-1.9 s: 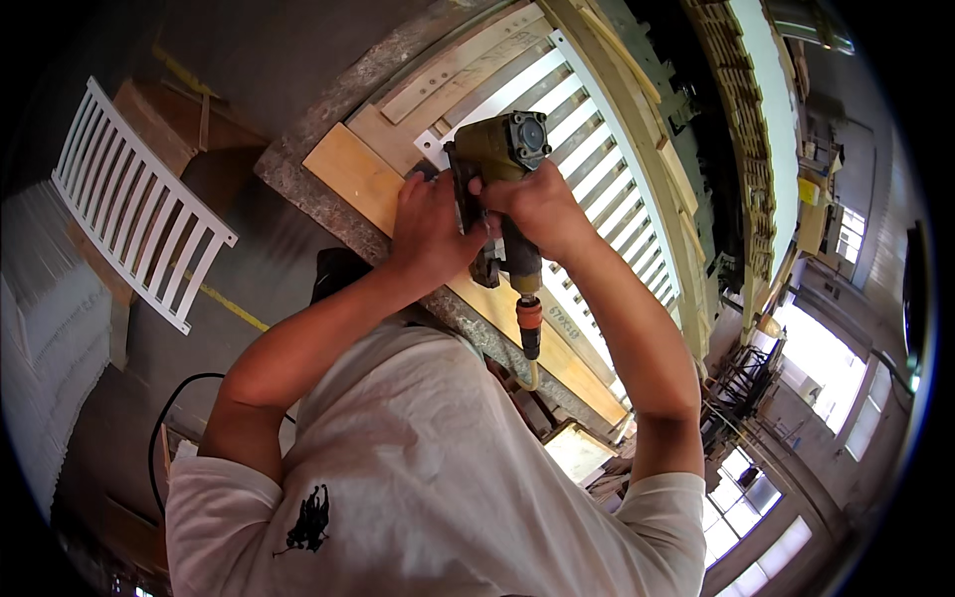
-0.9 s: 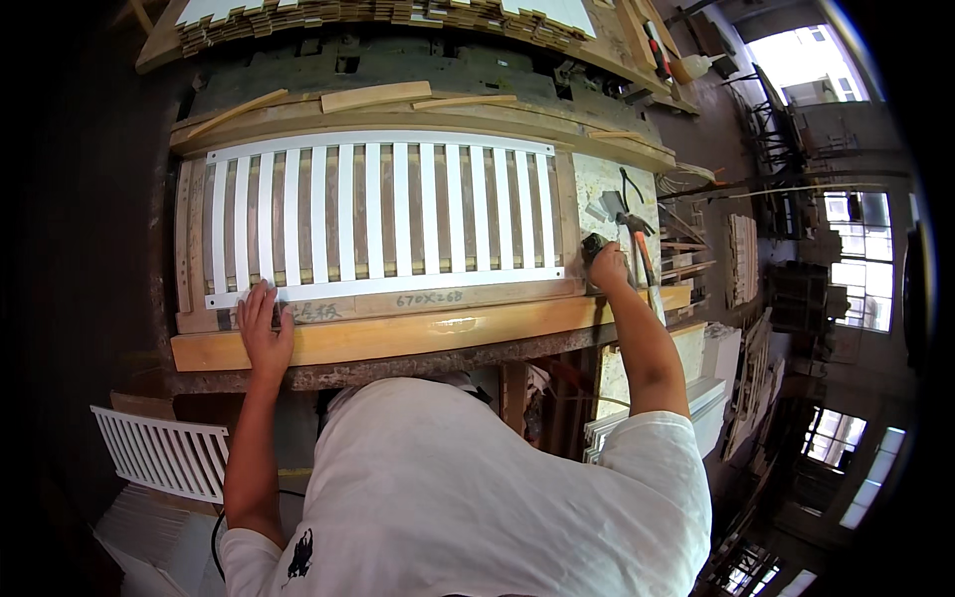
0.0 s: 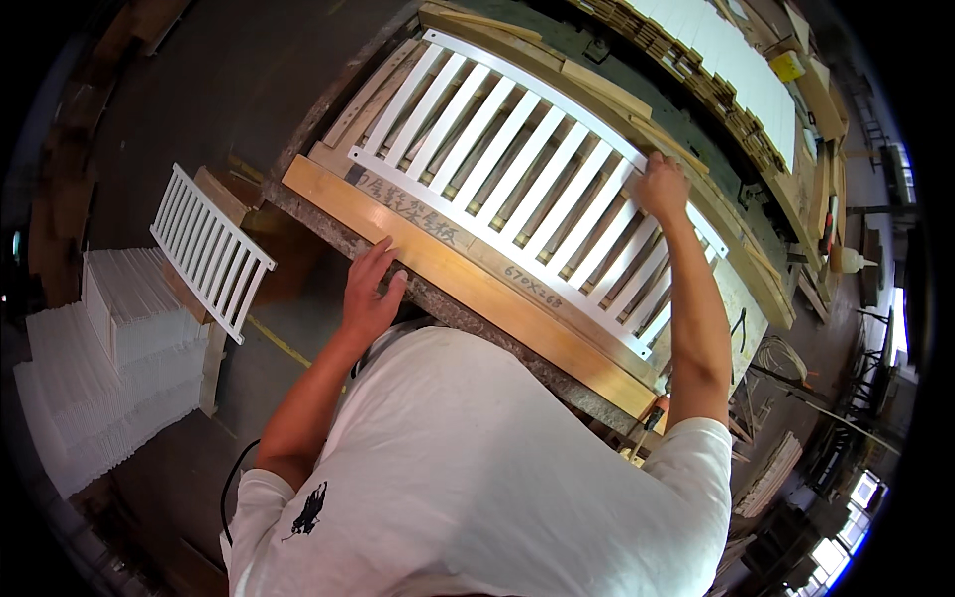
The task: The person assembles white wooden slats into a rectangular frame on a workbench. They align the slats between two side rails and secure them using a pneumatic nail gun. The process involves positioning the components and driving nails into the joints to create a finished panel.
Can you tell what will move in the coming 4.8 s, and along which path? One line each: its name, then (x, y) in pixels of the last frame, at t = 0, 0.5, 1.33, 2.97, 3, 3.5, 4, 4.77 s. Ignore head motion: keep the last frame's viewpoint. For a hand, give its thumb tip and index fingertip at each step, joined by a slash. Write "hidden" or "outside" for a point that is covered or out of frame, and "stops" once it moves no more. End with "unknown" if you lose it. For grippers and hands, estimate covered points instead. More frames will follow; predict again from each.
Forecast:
white slatted panel: (537, 179) (519, 178) (211, 194) (190, 224) stops
long white rail: hidden hidden hidden hidden hidden hidden (611, 540) (636, 545)
left hand: (401, 277)/(398, 252) (396, 192)/(337, 148) (207, 273)/(216, 273) (405, 254)/(421, 237) (414, 260)/(432, 244) (536, 344)/(552, 332) (561, 403)/(608, 402) outside
right hand: (641, 179)/(656, 164) (696, 226)/(710, 233) (222, 133)/(241, 142) (520, 351)/(545, 326) (539, 367)/(563, 346) (622, 536)/(623, 544) (627, 543)/(620, 557) (662, 549)/(649, 550)

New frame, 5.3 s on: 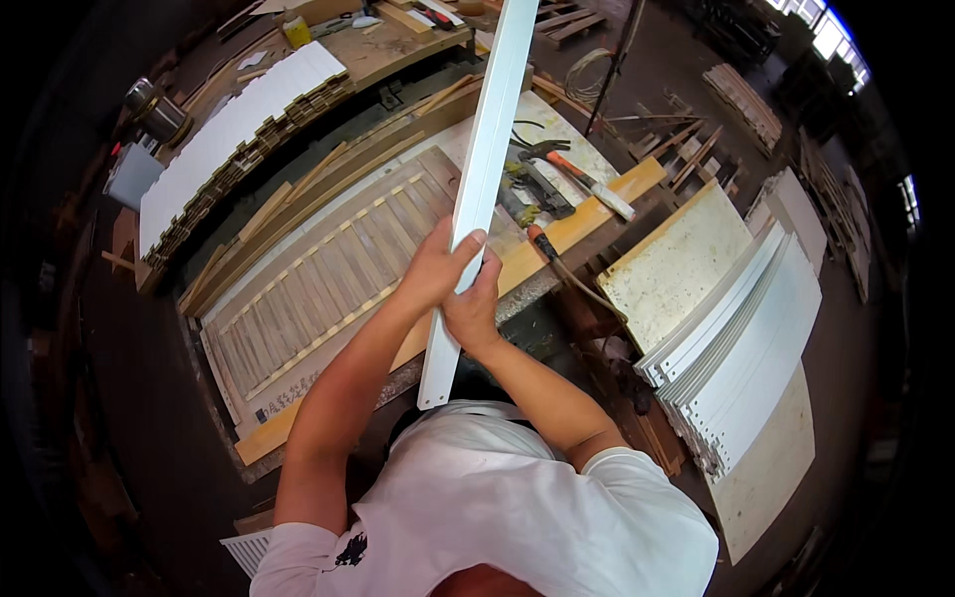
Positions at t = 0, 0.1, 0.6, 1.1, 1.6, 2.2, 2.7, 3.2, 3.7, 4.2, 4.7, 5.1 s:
long white rail: (477, 187) (444, 200) (291, 224) (272, 213) (287, 202) stops
long white rail: (488, 194) (469, 200) (567, 215) (433, 262) (373, 337) (375, 345) (372, 335) stops
bundle of short white slats: hidden hidden hidden hidden hidden (355, 65) (383, 89) (385, 255) (417, 224) (401, 234) (387, 249) (368, 263)
left hand: (460, 232)/(454, 227) (441, 233)/(442, 235) (283, 241)/(277, 225) (253, 227)/(241, 212) (358, 349)/(349, 337) (336, 365)/(331, 361) (331, 351)/(314, 337) (401, 252)/(398, 253) (428, 225)/(420, 229) (419, 235)/(394, 237) (399, 250)/(378, 248) (376, 263)/(359, 263)
right hand: (440, 273)/(484, 242) (425, 276)/(466, 246) (516, 290)/(532, 277) (492, 321)/(493, 298) (416, 306)/(398, 297) (371, 64)/(386, 83) (406, 98)/(412, 106) (410, 296)/(423, 283) (460, 220)/(457, 209) (437, 242)/(431, 225) (423, 269)/(415, 249) (403, 286)/(397, 262)

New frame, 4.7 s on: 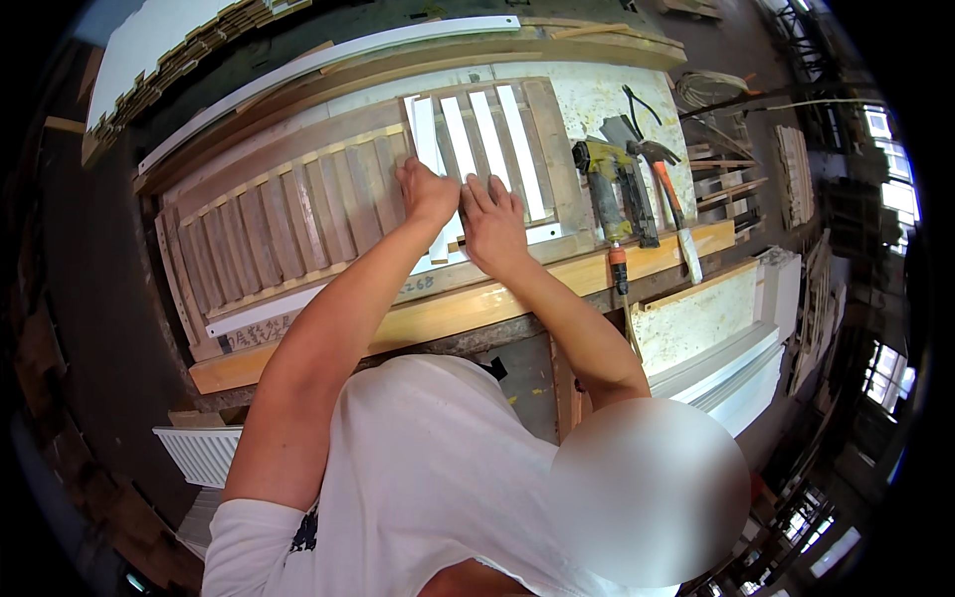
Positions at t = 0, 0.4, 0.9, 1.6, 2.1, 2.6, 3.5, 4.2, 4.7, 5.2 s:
bundle of short white slats: (430, 172) (398, 180) (371, 190) (343, 189) stops
bundle of short white slats: hidden hidden hidden hidden hidden hidden outside outside (374, 202) (281, 204)
left hand: (444, 179)/(415, 163) (409, 184)/(383, 172) (383, 192)/(370, 182) (354, 198)/(335, 165) (377, 203)/(346, 171) (391, 185)/(379, 150) (395, 212)/(381, 173) (397, 209)/(382, 171) (389, 215)/(387, 205) (297, 214)/(281, 210)
right hand: (468, 217)/(467, 189) (437, 230)/(439, 196) (409, 246)/(409, 200) (384, 244)/(390, 197) (383, 258)/(391, 203) (395, 232)/(411, 182) outside outside/(514, 10) (385, 282)/(419, 232) (345, 222)/(353, 199)

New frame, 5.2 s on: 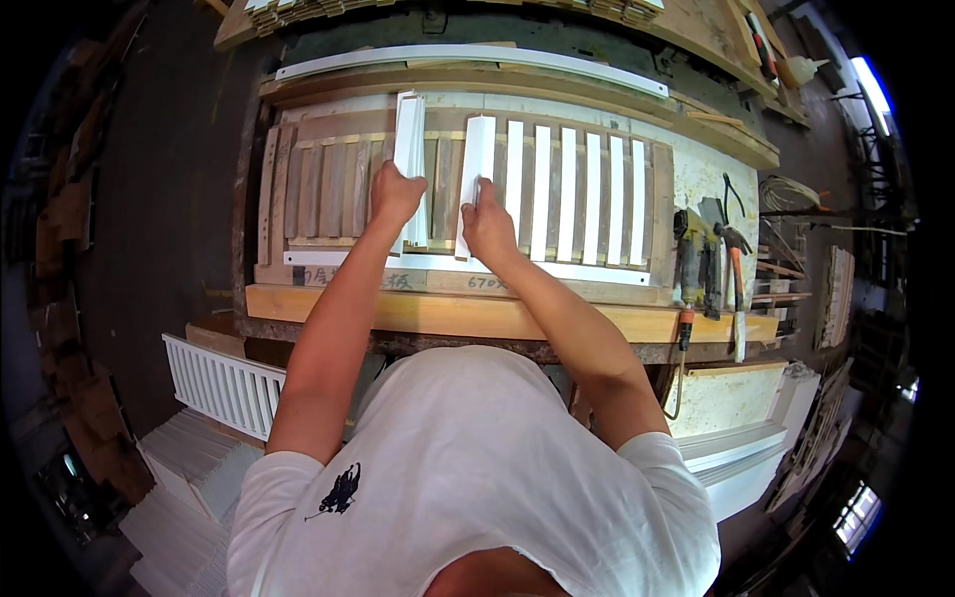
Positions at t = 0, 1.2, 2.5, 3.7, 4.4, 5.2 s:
bundle of short white slats: (409, 167) (371, 169) (347, 176) (302, 175) stops
left hand: (421, 182)/(403, 173) (380, 183)/(360, 173) (353, 191)/(336, 178) (313, 186)/(300, 173) (319, 186)/(306, 166) (348, 234)/(328, 201)
right hand: (467, 207)/(479, 189) (398, 244)/(400, 206) (376, 248)/(379, 201) (345, 255)/(341, 213) unknown

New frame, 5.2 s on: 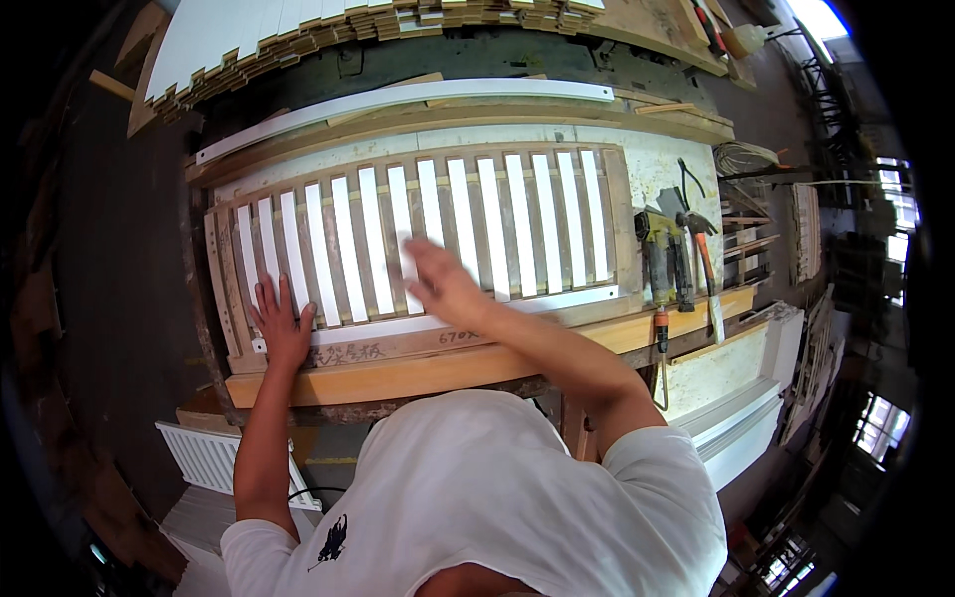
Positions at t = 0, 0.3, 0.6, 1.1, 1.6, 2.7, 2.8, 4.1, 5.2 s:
long white rail: (400, 93) (409, 94) (396, 100) (411, 151) (422, 157) (413, 154) stops
left hand: (307, 304)/(280, 275) (241, 217)/(213, 207) (206, 164)/(198, 156) (236, 206)/(237, 187) (261, 196)/(256, 184) (405, 252)/(387, 208) (405, 252)/(386, 207) (399, 248)/(386, 203) (395, 247)/(383, 203)
right hand: (411, 284)/(411, 247) (606, 106)/(630, 100) (595, 93)/(611, 90) (605, 142)/(609, 133) (587, 147)/(589, 139) (567, 198)/(596, 173) (567, 197)/(596, 173) (548, 211)/(584, 184) (546, 211)/(581, 186)

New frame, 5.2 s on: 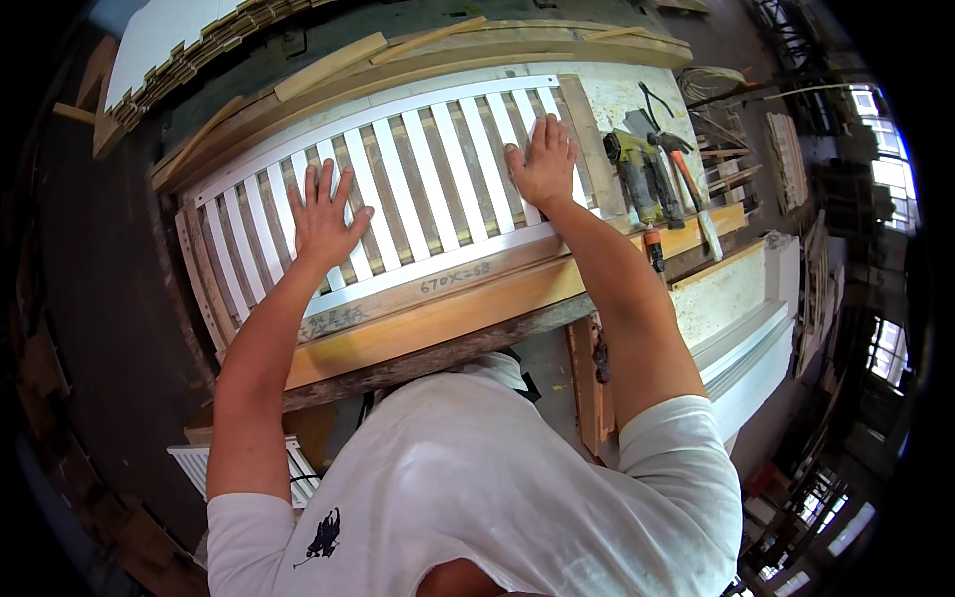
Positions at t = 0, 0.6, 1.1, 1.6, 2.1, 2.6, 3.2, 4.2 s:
pneumatic nail gun: (640, 176) (634, 169) (643, 178) (539, 176) (576, 167) (593, 117) (588, 113) (567, 117)
left hand: (366, 210)/(347, 169) (358, 212)/(343, 173) (364, 209)/(340, 177) (513, 249)/(483, 171) (552, 203)/(518, 153) (584, 139)/(569, 129) (576, 136)/(563, 130) (561, 137)/(543, 131)
right hand: (512, 149)/(544, 120) (622, 185)/(641, 162) (646, 176)/(635, 166) (563, 176)/(538, 152) (585, 161)/(570, 150) (581, 103)/(585, 111) (573, 102)/(578, 111) (551, 107)/(546, 107)

